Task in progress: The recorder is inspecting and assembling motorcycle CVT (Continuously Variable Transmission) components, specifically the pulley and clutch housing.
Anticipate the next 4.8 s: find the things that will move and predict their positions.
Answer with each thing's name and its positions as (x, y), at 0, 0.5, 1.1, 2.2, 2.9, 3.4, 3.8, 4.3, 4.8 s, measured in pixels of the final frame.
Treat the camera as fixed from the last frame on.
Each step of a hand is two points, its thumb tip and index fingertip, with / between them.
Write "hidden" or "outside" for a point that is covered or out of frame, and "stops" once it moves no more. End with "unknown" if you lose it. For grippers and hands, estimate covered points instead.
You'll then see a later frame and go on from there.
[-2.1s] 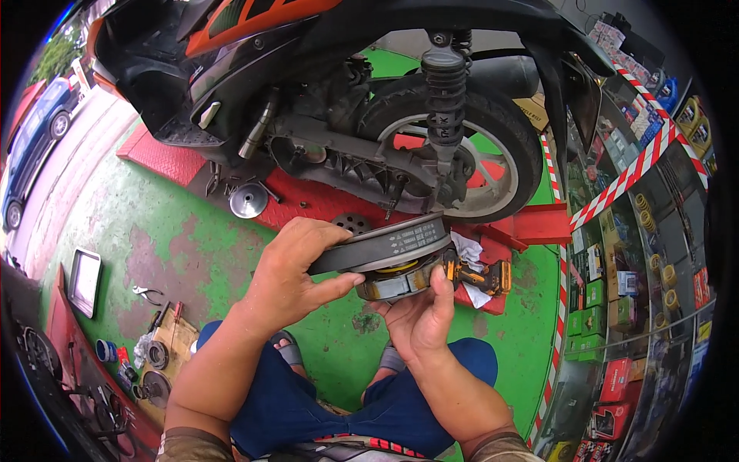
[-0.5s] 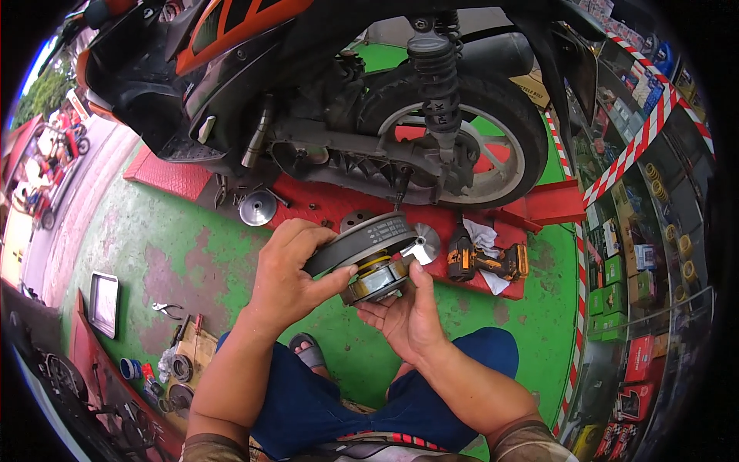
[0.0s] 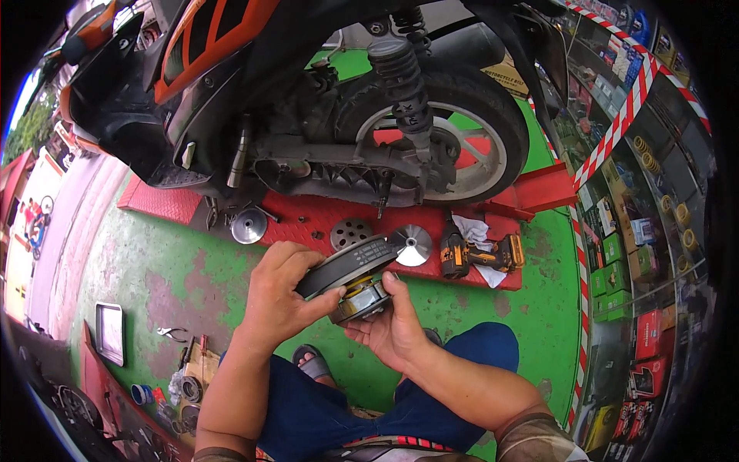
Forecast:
black toothed drive belt: (346, 264) (348, 268) (336, 264) (360, 260) (335, 237) (340, 242) stops
clutch and driven pulley assembly: (357, 284) (357, 287) (378, 272) (375, 281) (379, 267) (393, 258) (398, 254) (398, 255) (384, 270)
left hand: (336, 291)/(322, 262) (336, 293)/(325, 264) (298, 306)/(287, 264) (313, 302)/(297, 275) (281, 279)/(266, 258) (282, 278)/(268, 258) (282, 280)/(269, 261) (280, 283)/(271, 264) (295, 274)/(284, 258)
right hand: (390, 274)/(350, 288) (391, 276)/(350, 291) (417, 261)/(370, 269) (388, 290)/(385, 254) (410, 273)/(385, 260) (434, 258)/(392, 250) (443, 252)/(398, 247) (444, 252)/(397, 250) (414, 266)/(386, 256)

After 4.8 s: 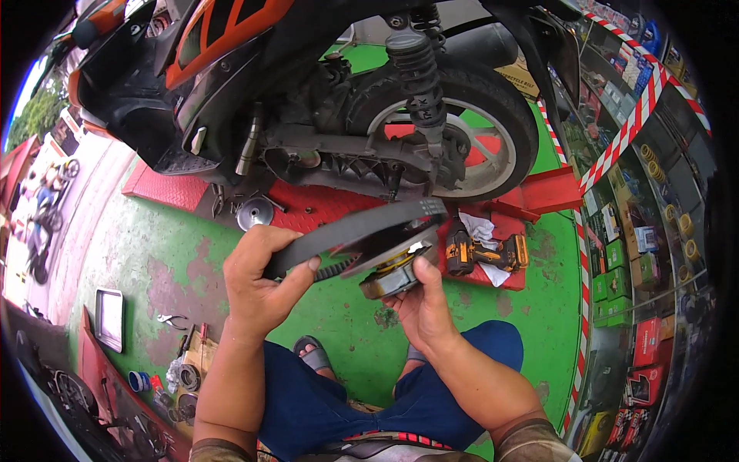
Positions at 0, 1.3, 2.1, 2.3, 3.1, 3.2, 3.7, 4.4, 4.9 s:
black toothed drive belt: (352, 233) (251, 301) stops
clutch and driven pulley assembly: (393, 261) (354, 317) (344, 314) (345, 315) (330, 317) stops
left hand: (305, 261)/(295, 244) (220, 305)/(224, 307) (318, 314)/(334, 326) (317, 311)/(336, 322) (310, 301)/(309, 318) (308, 300)/(310, 317) (310, 303)/(309, 315) (304, 300)/(310, 314) (304, 301)/(310, 312)
right hand: (424, 258)/(395, 248) (344, 325)/(375, 303) (343, 288)/(361, 289) (340, 288)/(350, 293) (337, 290)/(349, 302) (340, 290)/(352, 304) (336, 294)/(348, 301) (331, 283)/(341, 299) unknown

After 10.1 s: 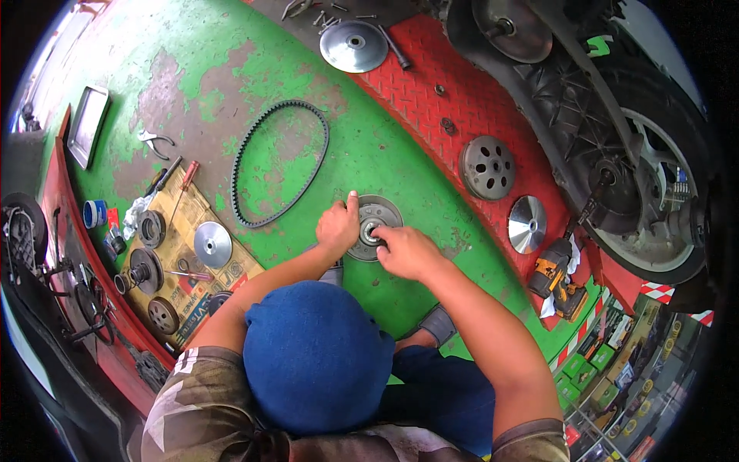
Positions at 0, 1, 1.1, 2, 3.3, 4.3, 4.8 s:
left hand: (351, 193)/(345, 212) (356, 195)/(346, 212) (357, 194)/(347, 211) (354, 194)/(345, 213) (362, 194)/(355, 212) (380, 251)/(368, 199) (366, 257)/(370, 201)
right hand: (384, 244)/(381, 235) (376, 254)/(380, 236) (377, 256)/(381, 235) (385, 242)/(386, 239) (387, 252)/(388, 231) (450, 284)/(450, 274) (564, 295)/(565, 292)

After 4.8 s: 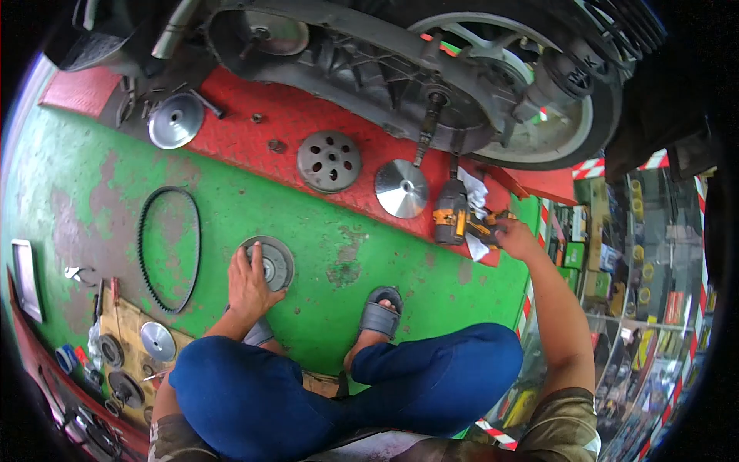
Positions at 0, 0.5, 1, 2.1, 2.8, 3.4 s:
clutch and driven pulley assembly: (266, 266) (276, 260) (255, 246) (160, 373) (302, 361) (316, 389)
left hand: (282, 291)/(260, 242) (290, 284)/(281, 235) (252, 250)/(226, 213) (47, 333)/(65, 257) (132, 360)/(239, 273) (143, 373)/(252, 291)
right hand: (498, 234)/(499, 230) (489, 195)/(486, 179) (514, 198)/(516, 190) (493, 339)/(502, 277) (458, 431)/(505, 284) outside/(693, 245)

